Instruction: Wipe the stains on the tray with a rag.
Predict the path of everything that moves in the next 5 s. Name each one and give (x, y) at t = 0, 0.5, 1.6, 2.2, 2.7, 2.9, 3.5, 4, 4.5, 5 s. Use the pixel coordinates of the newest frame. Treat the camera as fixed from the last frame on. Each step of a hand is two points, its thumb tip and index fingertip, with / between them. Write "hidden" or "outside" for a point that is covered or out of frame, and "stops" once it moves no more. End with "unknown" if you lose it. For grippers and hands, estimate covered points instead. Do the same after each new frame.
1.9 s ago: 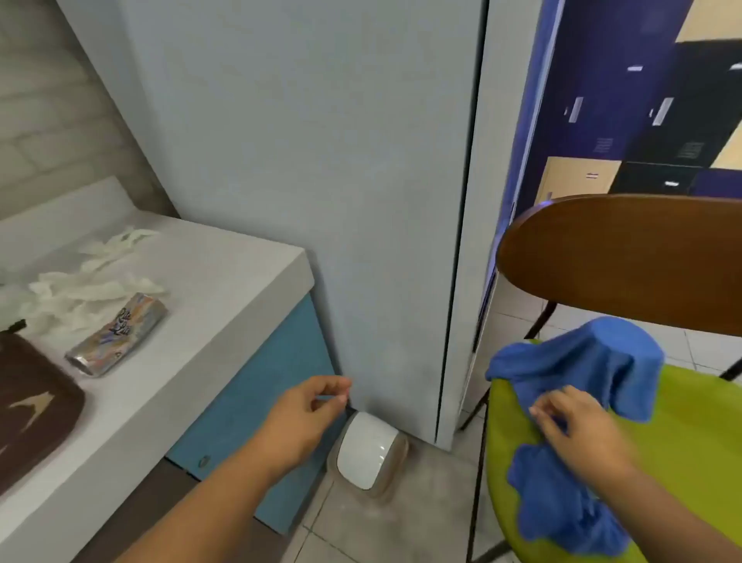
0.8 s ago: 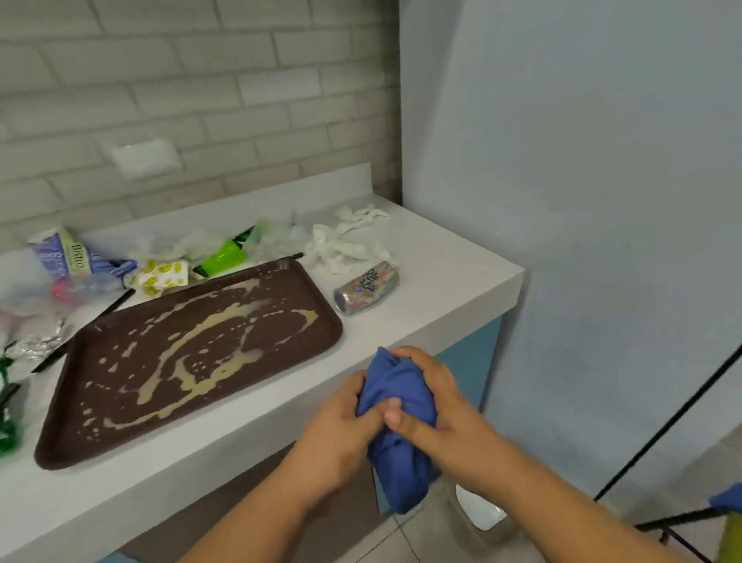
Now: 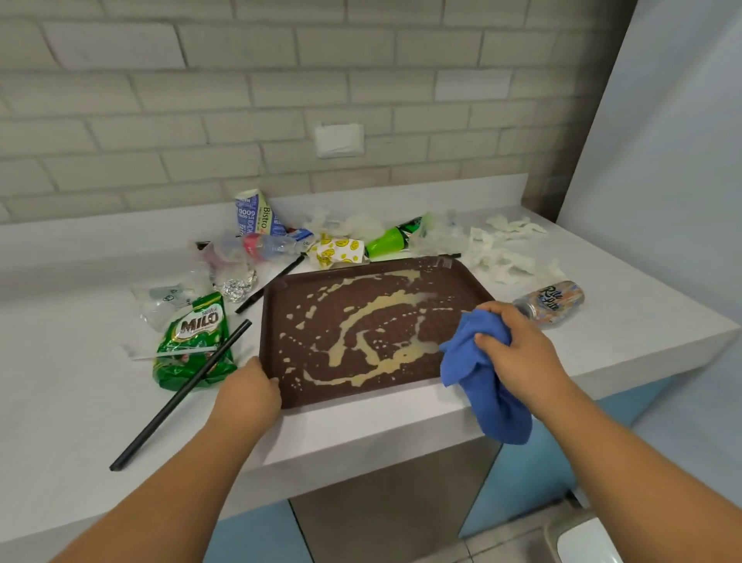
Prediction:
blue rag: (481, 371) (490, 366) (460, 369) (441, 363) (444, 368) (434, 372) (420, 367) (394, 361) (417, 366) (429, 372)
brown plastic tray: (371, 329) (372, 329) (380, 330) (383, 329) stops
left hand: (270, 378)/(263, 375) (262, 376)/(264, 363) (261, 374)/(263, 346) (260, 374)/(263, 346) (260, 375)/(265, 352) (261, 375)/(265, 351) (259, 372)/(253, 336) stops
right hand: (482, 334)/(473, 307) (484, 334)/(485, 306) (438, 342)/(434, 336) (427, 348)/(418, 337) (422, 348)/(413, 341) (413, 356)/(401, 350) (402, 360)/(389, 352) (383, 348)/(373, 345) (398, 351)/(386, 352) (401, 360)/(384, 365)

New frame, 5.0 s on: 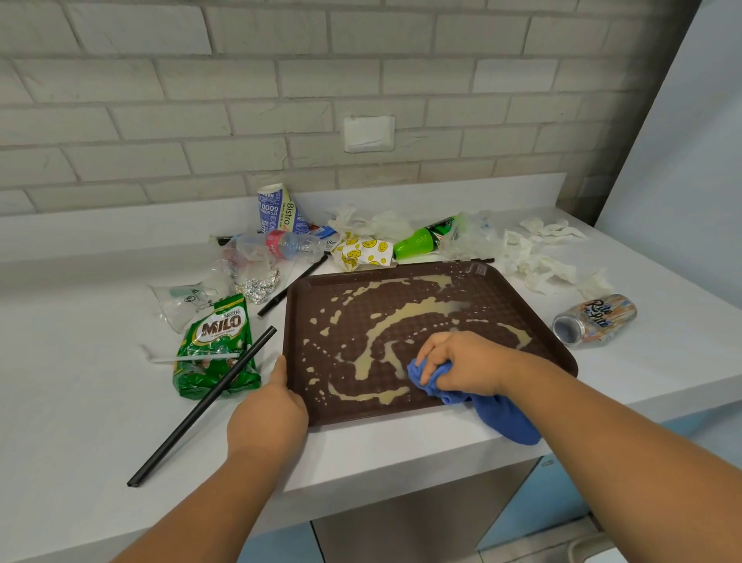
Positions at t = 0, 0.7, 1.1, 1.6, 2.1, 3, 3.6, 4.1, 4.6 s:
blue rag: (470, 395) (444, 380) (429, 385) (397, 391) (405, 400) (398, 407) (480, 386) (461, 370) (445, 365)
right hand: (437, 377)/(418, 382) (432, 380)/(409, 350) (427, 379)/(406, 377) (400, 387)/(385, 385) (393, 381)/(387, 385) (380, 387)/(381, 394) (467, 371)/(454, 369) (448, 350)/(448, 339) (437, 345)/(436, 335)

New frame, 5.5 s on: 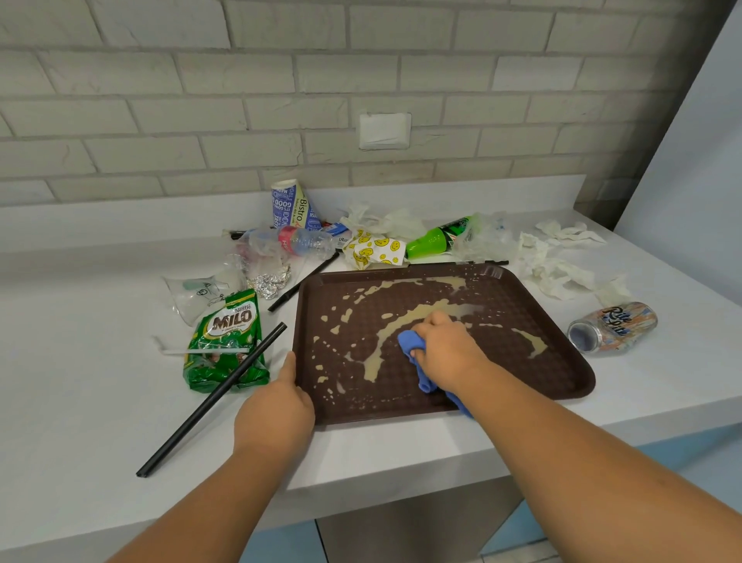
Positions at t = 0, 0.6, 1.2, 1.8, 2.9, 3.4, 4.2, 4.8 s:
blue rag: (423, 366) (424, 368) (447, 346) (428, 386) (391, 394) (406, 378) (388, 376) (370, 379)
right hand: (415, 345)/(413, 328) (417, 350)/(402, 339) (455, 324)/(435, 302) (431, 386)/(408, 399) (399, 395)/(383, 402) (398, 372)/(384, 369) (386, 377)/(373, 374) (373, 377)/(359, 379)

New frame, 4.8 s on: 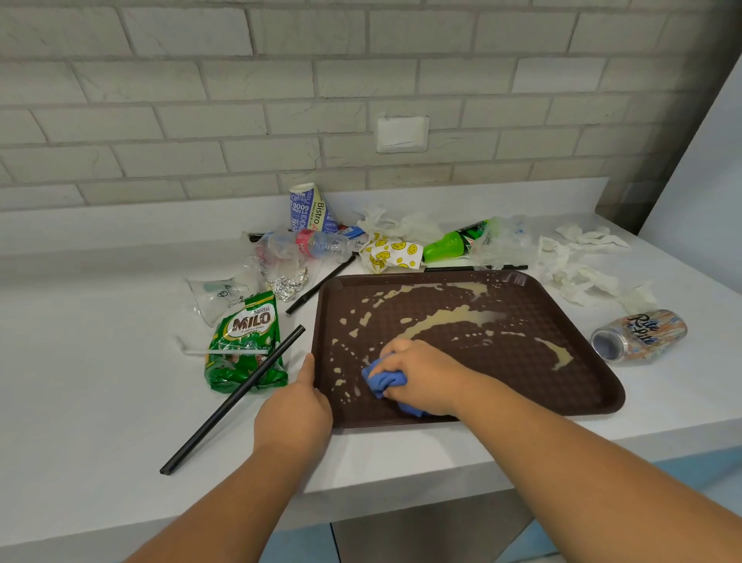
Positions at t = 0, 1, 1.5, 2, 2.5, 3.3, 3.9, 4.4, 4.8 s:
blue rag: (387, 383) (376, 390) (352, 371) (342, 391) (387, 398) (487, 366) (568, 358) (564, 367) (563, 370)
long black straw: (233, 399) (233, 399) (233, 399) (233, 399) (233, 399) (210, 428) (237, 417) stops
left hand: (311, 383)/(306, 342) (310, 380)/(304, 343) (309, 386)/(312, 351) (307, 388)/(313, 352) (308, 384)/(310, 348) (310, 357)/(318, 351) (309, 356)/(316, 350) (317, 361)/(322, 346) (319, 363)/(325, 348)
right hand: (391, 382)/(376, 384) (382, 383)/(361, 388) (355, 378)/(338, 362) (351, 393)/(326, 396) (402, 395)/(372, 409) (489, 370)/(466, 360) (570, 365)/(558, 346) (564, 363)/(552, 341) (561, 361)/(547, 341)

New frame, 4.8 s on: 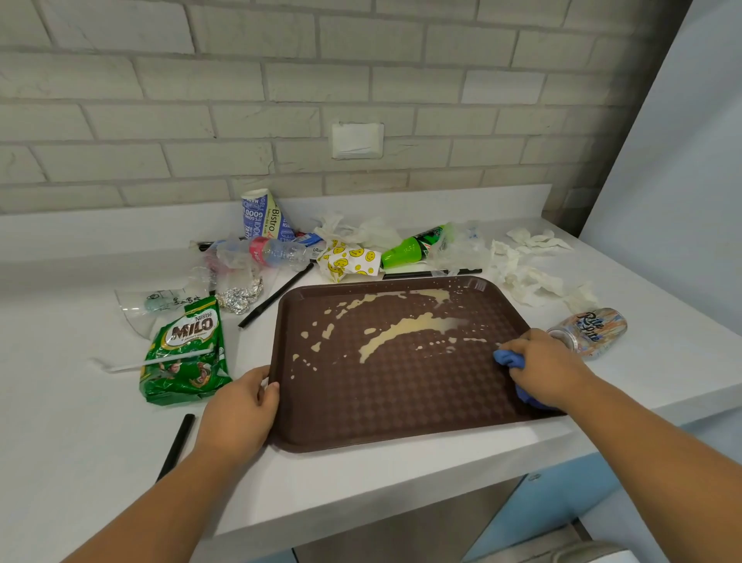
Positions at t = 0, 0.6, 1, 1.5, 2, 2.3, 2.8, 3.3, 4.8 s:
blue rag: (516, 370) (509, 375) (492, 369) (452, 376) (448, 371) (443, 377) (398, 380) (496, 354) (451, 359)
right hand: (513, 362)/(501, 343) (503, 352)/(491, 347) (484, 352)/(478, 335) (448, 359)/(434, 362) (447, 352)/(430, 344) (439, 358)/(429, 350) (386, 389)/(374, 362) (498, 339)/(493, 320) (442, 341)/(432, 331)

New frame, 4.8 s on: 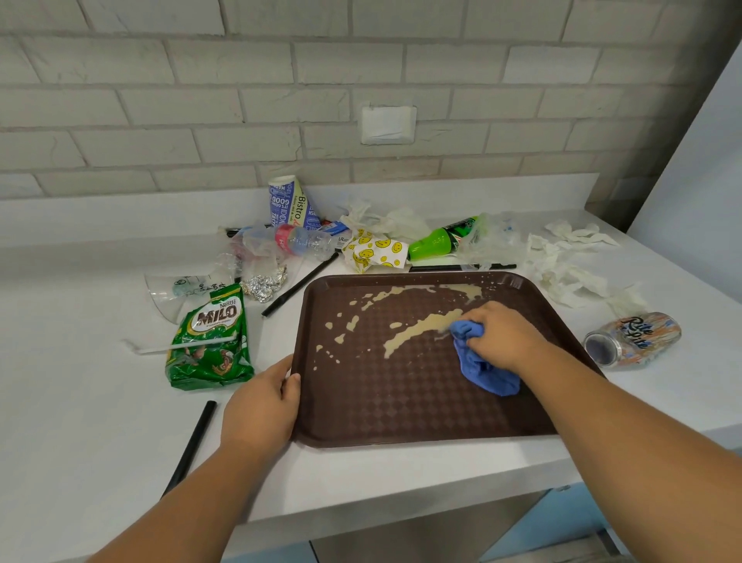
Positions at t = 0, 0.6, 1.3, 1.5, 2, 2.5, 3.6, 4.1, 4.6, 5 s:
blue rag: (479, 360) (441, 381) (461, 372) (429, 386) (441, 376) (442, 389) (503, 334) (493, 326) (483, 327) (464, 335)
brown plastic tray: (442, 356) (443, 355) (443, 355) (441, 355) (443, 355) (443, 355) (438, 358) (425, 359) stops
left hand: (294, 371)/(307, 352) (292, 370)/(304, 353) (291, 371)/(302, 352) (293, 370)/(304, 352) (292, 370)/(305, 354) (292, 369)/(303, 351) (300, 351)/(301, 339) (301, 329)/(301, 306) stops
right hand: (470, 341)/(459, 329) (435, 372)/(409, 375) (448, 360)/(450, 337) (413, 383)/(401, 364) (430, 359)/(421, 360) (424, 386)/(409, 377) (501, 318)/(499, 309) (489, 307)/(484, 296) (478, 307)/(464, 301) (459, 318)/(440, 312)

